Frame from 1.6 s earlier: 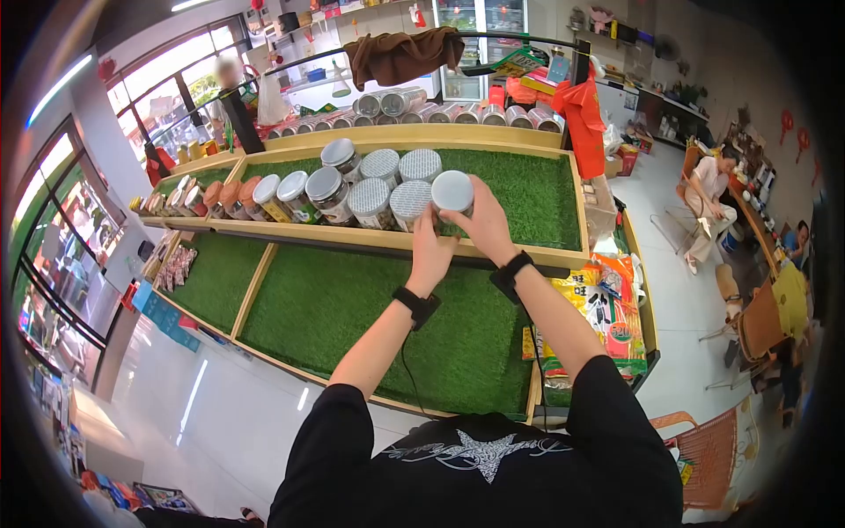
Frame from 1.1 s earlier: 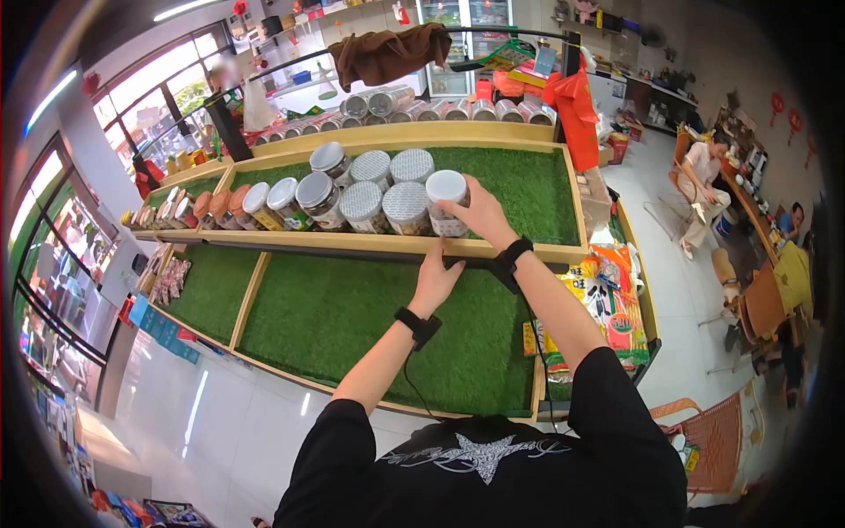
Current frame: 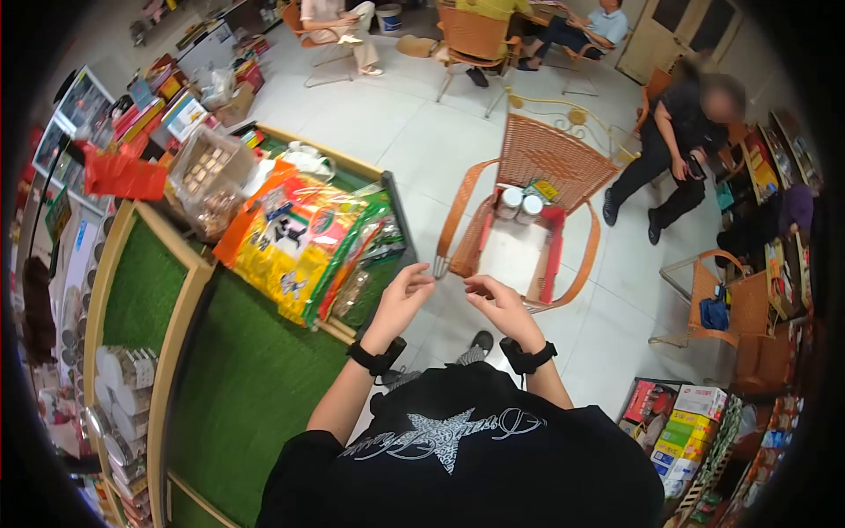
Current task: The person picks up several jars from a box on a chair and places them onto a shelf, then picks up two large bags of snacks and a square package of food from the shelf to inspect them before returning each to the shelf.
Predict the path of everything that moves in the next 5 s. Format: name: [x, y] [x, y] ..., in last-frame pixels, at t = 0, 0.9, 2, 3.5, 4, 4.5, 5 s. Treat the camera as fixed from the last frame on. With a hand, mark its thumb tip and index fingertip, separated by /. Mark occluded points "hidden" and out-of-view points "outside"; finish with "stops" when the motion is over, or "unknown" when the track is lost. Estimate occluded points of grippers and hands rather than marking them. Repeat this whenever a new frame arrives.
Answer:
clear jar with white lid: [529, 209] [529, 209] [529, 212] [487, 330] [330, 385] [136, 387] [130, 342]
left hand: [430, 287]/[426, 266] [562, 254]/[555, 244] [526, 226]/[515, 215] [501, 358]/[460, 325] [357, 409]/[314, 378] [160, 403]/[113, 395] [135, 373]/[108, 363]
right hand: [469, 297]/[469, 282] [599, 274]/[596, 268] [527, 225]/[535, 204] [506, 347]/[482, 295] [343, 408]/[302, 358] [151, 424]/[107, 384] [127, 357]/[110, 318]

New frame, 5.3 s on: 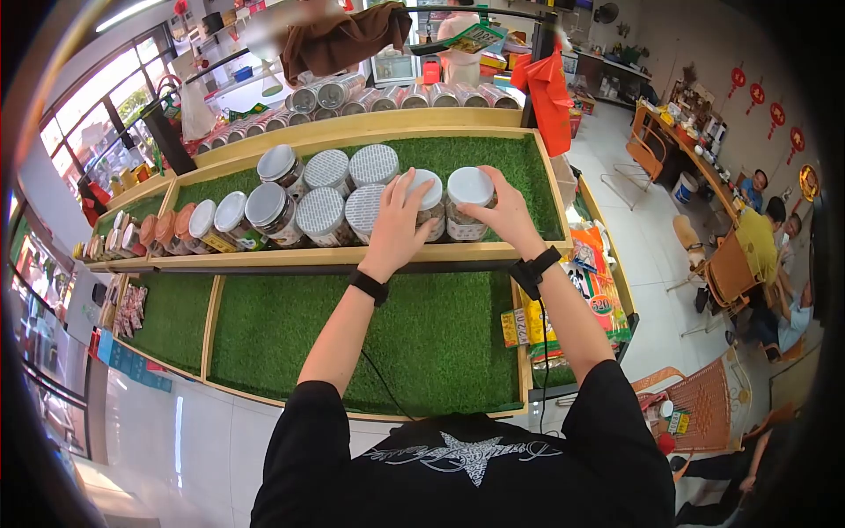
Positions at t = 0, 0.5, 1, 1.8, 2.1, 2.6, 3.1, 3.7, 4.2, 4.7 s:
clear jar with white lid: [663, 411] [663, 411] [663, 411] [663, 411] [663, 411] [662, 408] [650, 424] [657, 448] [640, 479] [554, 500]
left hand: [432, 221]/[431, 182] [510, 334]/[518, 312] [576, 417]/[581, 408] [652, 468]/[654, 452] [669, 440]/[667, 429] [660, 411]/[659, 405] [650, 424]/[652, 419] [650, 459]/[657, 435] [642, 498]/[634, 471] [562, 519]/[539, 492]
right hand: [462, 208]/[483, 167] [525, 331]/[534, 305] [618, 449]/[622, 442] [648, 521]/[649, 517] [684, 467]/[683, 465] [661, 419]/[676, 408] [649, 432]/[660, 420] [663, 457]/[672, 432] [646, 497]/[658, 461] [568, 527]/[570, 486]

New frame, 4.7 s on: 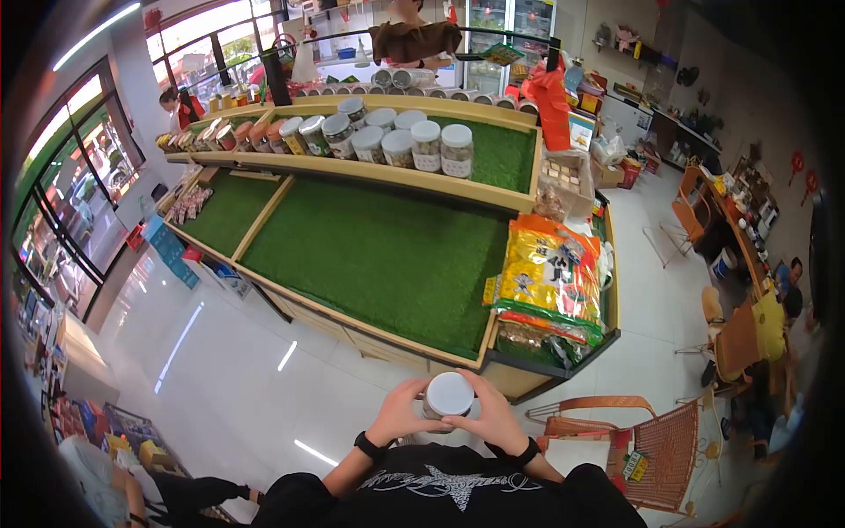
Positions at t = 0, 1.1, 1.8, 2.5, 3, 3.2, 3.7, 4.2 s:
clear jar with white lid: [448, 397] [490, 154] stops
left hand: [447, 425]/[437, 381] [503, 204]/[489, 164] [443, 280]/[446, 257] [455, 347]/[477, 326] [515, 428]/[532, 414] [527, 446]/[543, 431] [529, 447]/[542, 434] [538, 449]/[552, 436]
right hand: [443, 422]/[461, 373] [484, 154]/[502, 135] [512, 290]/[519, 283] [483, 420]/[496, 422] [515, 515]/[527, 516] [526, 525]/[537, 526] [536, 520]/[546, 519] unknown

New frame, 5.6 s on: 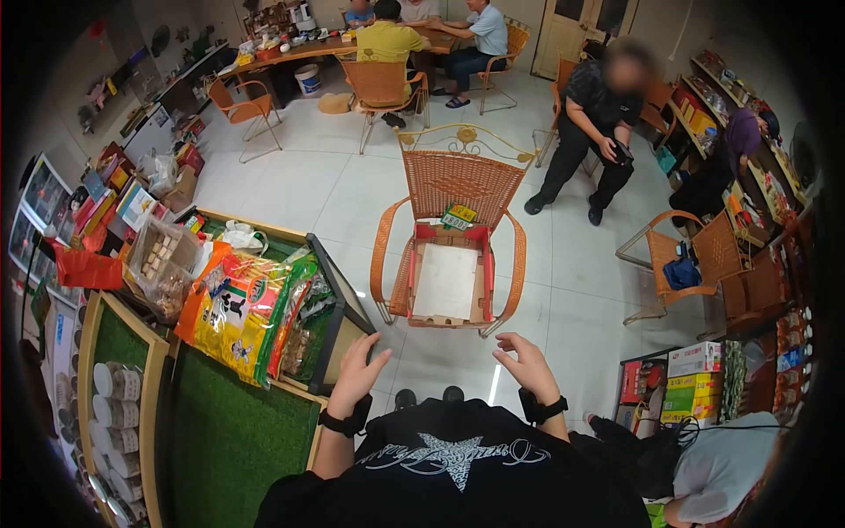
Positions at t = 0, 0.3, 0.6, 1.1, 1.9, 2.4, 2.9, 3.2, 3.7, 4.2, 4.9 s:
small pink snack packet: [224, 289] [224, 289] [224, 289] [224, 289] [224, 289] [224, 289] [224, 289] [219, 281] [269, 327] [300, 420] outside

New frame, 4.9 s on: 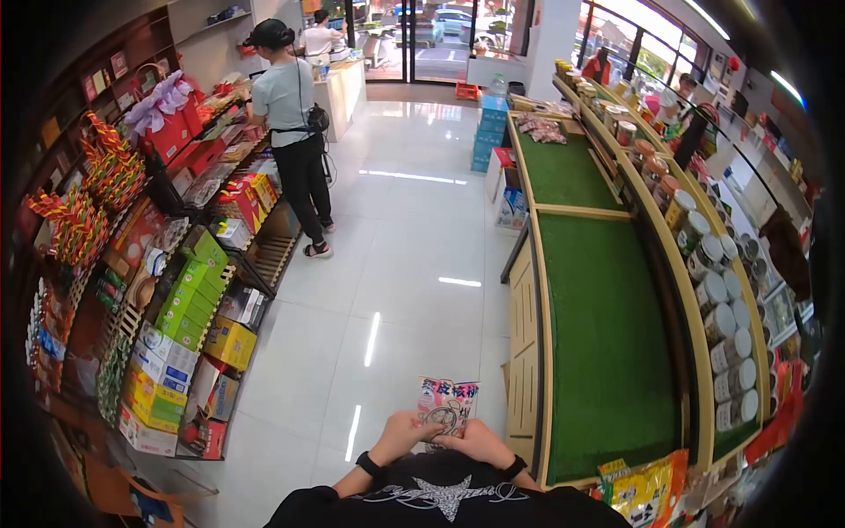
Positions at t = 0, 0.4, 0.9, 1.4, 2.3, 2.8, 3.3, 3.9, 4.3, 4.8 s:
small pink snack packet: [446, 408] [482, 318] [484, 267] [451, 181] [484, 124] [496, 110] [488, 92] [516, 88] [530, 108] [531, 129]
left hand: [437, 425]/[434, 425] [478, 340]/[477, 335] [482, 280]/[481, 280] [444, 184]/[445, 187] [479, 124]/[478, 129] [488, 114]/[488, 118] [482, 96]/[481, 102] [509, 93]/[512, 94] [524, 112]/[526, 115] [524, 134]/[526, 136]
right hand: [436, 441]/[447, 439] [482, 348]/[478, 344] [485, 287]/[481, 291] [446, 195]/[450, 206] [486, 133]/[488, 139] [497, 116]/[496, 120] [485, 99]/[490, 104] [514, 97]/[517, 99] [525, 116]/[527, 119] [522, 136]/[528, 144]

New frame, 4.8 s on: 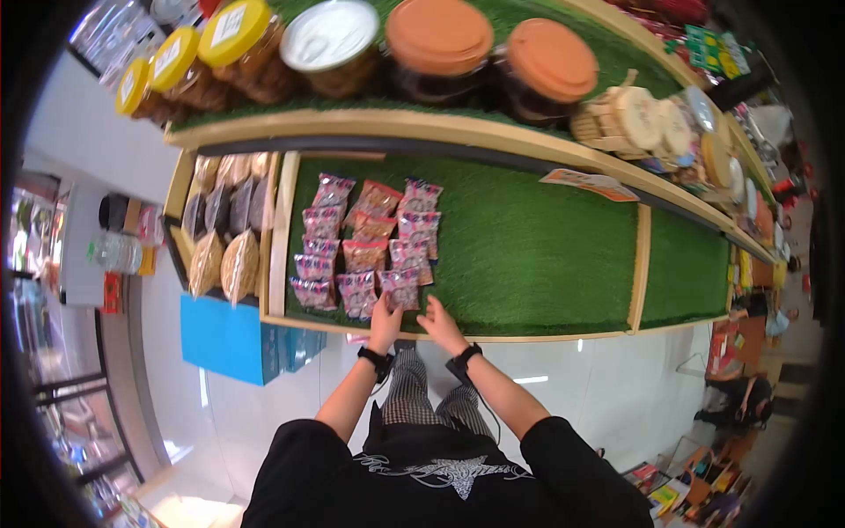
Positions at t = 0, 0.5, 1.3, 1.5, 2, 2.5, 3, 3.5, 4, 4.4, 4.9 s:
small pink snack packet: [399, 289] [419, 307] hidden hidden hidden hidden hidden hidden hidden hidden hidden
left hand: [402, 307]/[386, 291] [489, 317]/[470, 282] [644, 424]/[659, 394] [661, 421]/[675, 393] [717, 384]/[722, 381] [720, 371]/[722, 368] [728, 386]/[731, 382] [738, 373]/[740, 369] [752, 350]/[755, 344] [752, 350]/[754, 342] [750, 345]/[750, 337]
right hand: [418, 317]/[429, 297] [552, 407]/[554, 397] [626, 486]/[626, 482] [638, 480]/[638, 476] [694, 441]/[694, 439] [709, 421]/[708, 418] [719, 428]/[718, 427] [728, 416]/[727, 415] [745, 385]/[744, 384] [750, 386]/[750, 384] [753, 370]/[753, 369]

